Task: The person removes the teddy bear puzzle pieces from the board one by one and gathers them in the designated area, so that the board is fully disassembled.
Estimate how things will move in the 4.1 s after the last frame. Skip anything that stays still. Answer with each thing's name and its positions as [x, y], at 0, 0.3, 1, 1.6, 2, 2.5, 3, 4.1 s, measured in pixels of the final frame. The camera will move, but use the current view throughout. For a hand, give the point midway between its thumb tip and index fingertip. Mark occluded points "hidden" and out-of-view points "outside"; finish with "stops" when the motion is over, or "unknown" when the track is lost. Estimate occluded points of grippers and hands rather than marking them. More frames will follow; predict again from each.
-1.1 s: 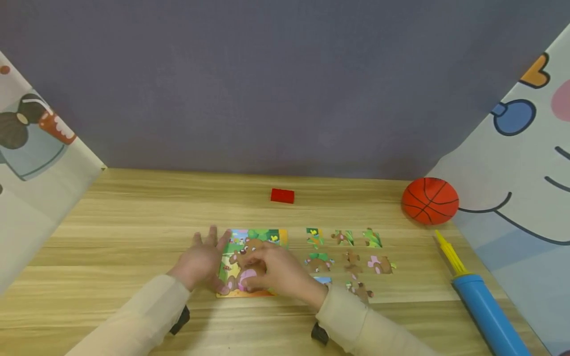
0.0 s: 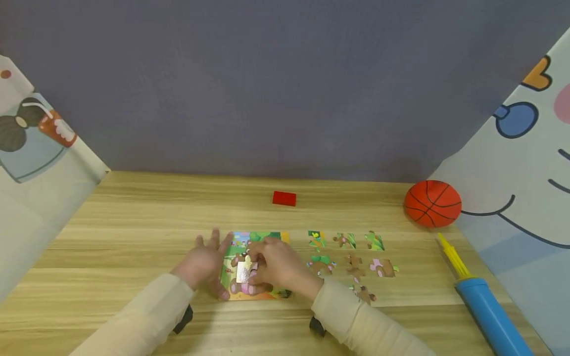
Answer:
yellow puzzle piece with pink bear paw: [247, 271] [251, 268] [252, 266] [274, 262] [292, 263] [315, 265] [343, 266] [393, 291]
right hand: [253, 278] [252, 267] [255, 268] [279, 265] [296, 266] [321, 269] [349, 271] [402, 295]

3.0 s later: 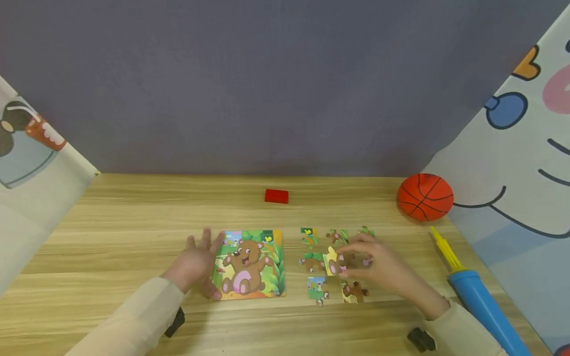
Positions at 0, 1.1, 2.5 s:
yellow puzzle piece with pink bear paw: [335, 263] [385, 286] [388, 293]
right hand: [341, 268] [394, 290] [372, 265]

